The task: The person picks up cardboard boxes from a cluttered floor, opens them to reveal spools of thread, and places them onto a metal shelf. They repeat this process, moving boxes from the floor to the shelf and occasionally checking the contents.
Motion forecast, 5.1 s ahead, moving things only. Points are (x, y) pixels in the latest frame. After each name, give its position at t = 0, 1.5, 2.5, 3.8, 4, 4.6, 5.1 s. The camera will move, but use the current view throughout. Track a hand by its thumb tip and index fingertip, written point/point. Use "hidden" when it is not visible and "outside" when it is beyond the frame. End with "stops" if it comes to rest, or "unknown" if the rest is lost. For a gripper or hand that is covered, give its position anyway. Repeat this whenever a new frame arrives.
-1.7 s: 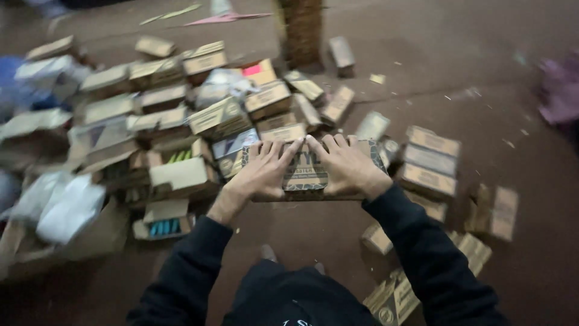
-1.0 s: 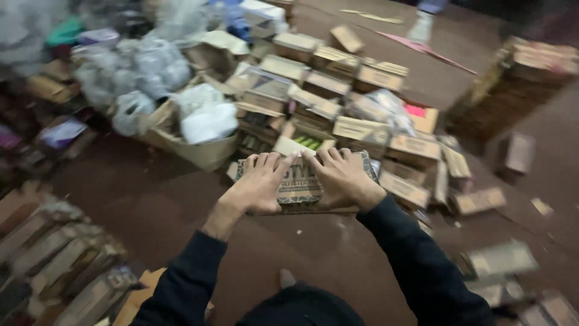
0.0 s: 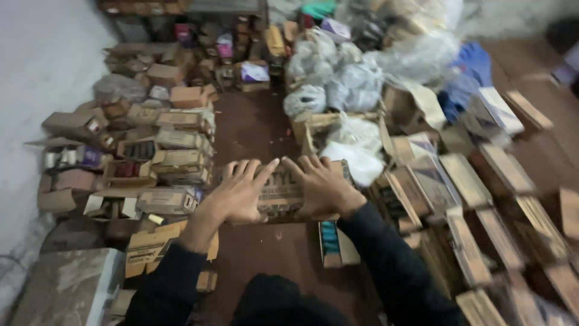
brown STYLO thread box with patterned edges: (282, 191) (179, 15) outside outside outside outside outside
left hand: (267, 218)/(277, 161) (178, 56)/(184, 19) outside outside outside (189, 1)/outside outside
right hand: (297, 218)/(282, 156) (203, 52)/(189, 23) outside outside (195, 4)/outside outside outside

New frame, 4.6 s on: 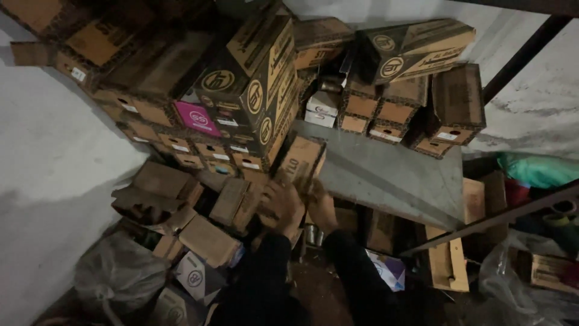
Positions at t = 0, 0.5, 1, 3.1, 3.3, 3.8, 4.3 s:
brown STYLO thread box with patterned edges: (293, 179) (296, 167) (293, 165) (303, 146) (309, 143) stops
left hand: (297, 192)/(278, 170) (303, 184)/(287, 172) (288, 198)/(287, 200) (282, 212)/(280, 198) (296, 205)/(286, 196) (301, 199)/(290, 187) (344, 263)/(327, 224)
right hand: (309, 194)/(312, 173) (302, 190)/(306, 162) (295, 191)/(304, 154) (305, 186)/(308, 178) (309, 189)/(314, 181) (324, 219)/(331, 196) (394, 270)/(417, 229)

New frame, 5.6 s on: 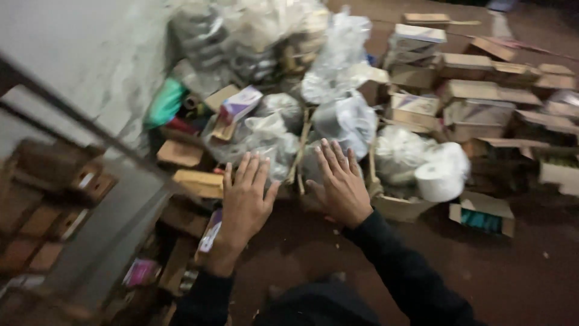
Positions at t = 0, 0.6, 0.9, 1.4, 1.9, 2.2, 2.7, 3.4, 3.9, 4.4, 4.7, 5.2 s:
left hand: (280, 181)/(268, 160) (474, 190)/(480, 154) (578, 225)/outside outside outside outside outside outside outside outside outside outside
right hand: (306, 183)/(316, 150) (490, 203)/(528, 182) outside outside outside outside outside outside outside outside outside outside

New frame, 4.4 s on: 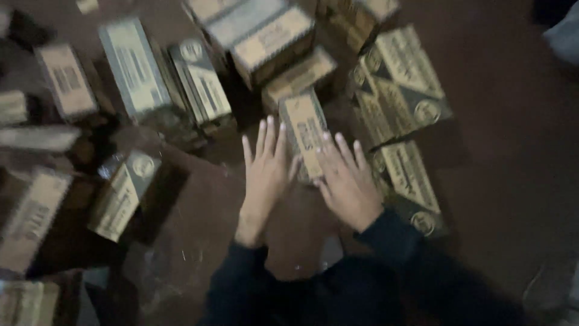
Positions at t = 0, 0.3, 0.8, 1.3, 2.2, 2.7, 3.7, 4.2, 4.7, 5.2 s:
brown STYLO box of yellow thread spools: (306, 134) (306, 134) (306, 134) (306, 134) (306, 134) (306, 134) (320, 153) stops
left hand: (302, 160)/(284, 129) (300, 157)/(284, 133) (295, 161)/(285, 141) (303, 158)/(292, 137) (307, 163)/(297, 142) (313, 165)/(299, 144) (316, 176)/(309, 147) (316, 179)/(309, 147) (316, 180)/(309, 151) (309, 183)/(312, 152)
right hand: (317, 185)/(318, 154) (312, 185)/(308, 162) (311, 162)/(311, 142) (312, 172)/(317, 155) (314, 176)/(321, 160) (318, 175)/(324, 160) (306, 193)/(310, 192) (310, 188)/(314, 187) (320, 184)/(322, 179) (317, 186)/(318, 183)

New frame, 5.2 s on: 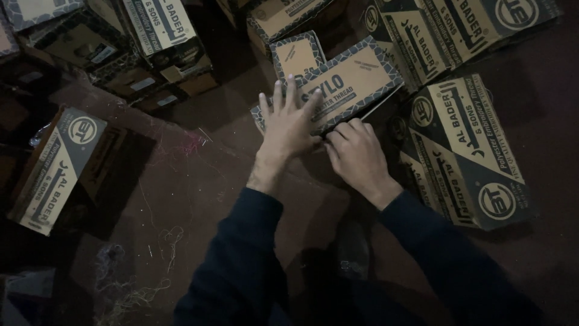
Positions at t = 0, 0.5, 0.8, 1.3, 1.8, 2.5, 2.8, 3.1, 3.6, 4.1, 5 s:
brown STYLO box of yellow thread spools: (327, 93) (324, 94) (323, 95) (323, 86) (318, 92) (318, 92) (323, 89) (323, 93) (322, 96) (319, 96) (316, 98)
left hand: (317, 143)/(320, 95) (307, 132)/(323, 102) (303, 133)/(311, 93) (305, 110)/(308, 94) (286, 92)/(249, 63) (248, 101)/(239, 78) (264, 89)/(230, 73) (283, 87)/(259, 82) (265, 85)/(259, 81) (287, 113)/(273, 71) (228, 108)/(228, 92)
right hand: (330, 146)/(331, 140) (321, 149)/(316, 141) (319, 140)/(317, 132) (344, 114)/(339, 109) (340, 127)/(362, 86) (380, 92)/(404, 64) (360, 109)/(393, 81) (346, 123)/(376, 86) (360, 114)/(385, 86) (369, 73)/(407, 26) (406, 87)/(405, 79)

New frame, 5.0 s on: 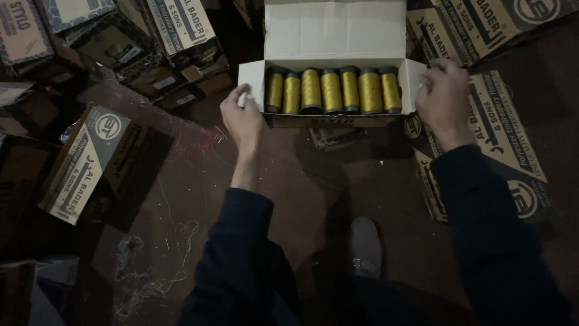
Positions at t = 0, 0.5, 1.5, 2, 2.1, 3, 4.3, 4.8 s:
brown STYLO box of yellow thread spools: (333, 91) (333, 91) (333, 90) (333, 92) (333, 92) (337, 86) (323, 88) outside
left hand: (245, 101)/(245, 85) (271, 100)/(250, 85) (287, 93)/(290, 81) (280, 104)/(282, 90) (280, 95)/(283, 92) (300, 106)/(291, 83) (303, 88)/(323, 58) unknown
right hand: (426, 80)/(424, 72) (317, 125)/(320, 95) (410, 76)/(428, 53) (399, 69)/(424, 36) (398, 65)/(423, 31) (383, 109)/(382, 91) (343, 127)/(322, 60) unknown

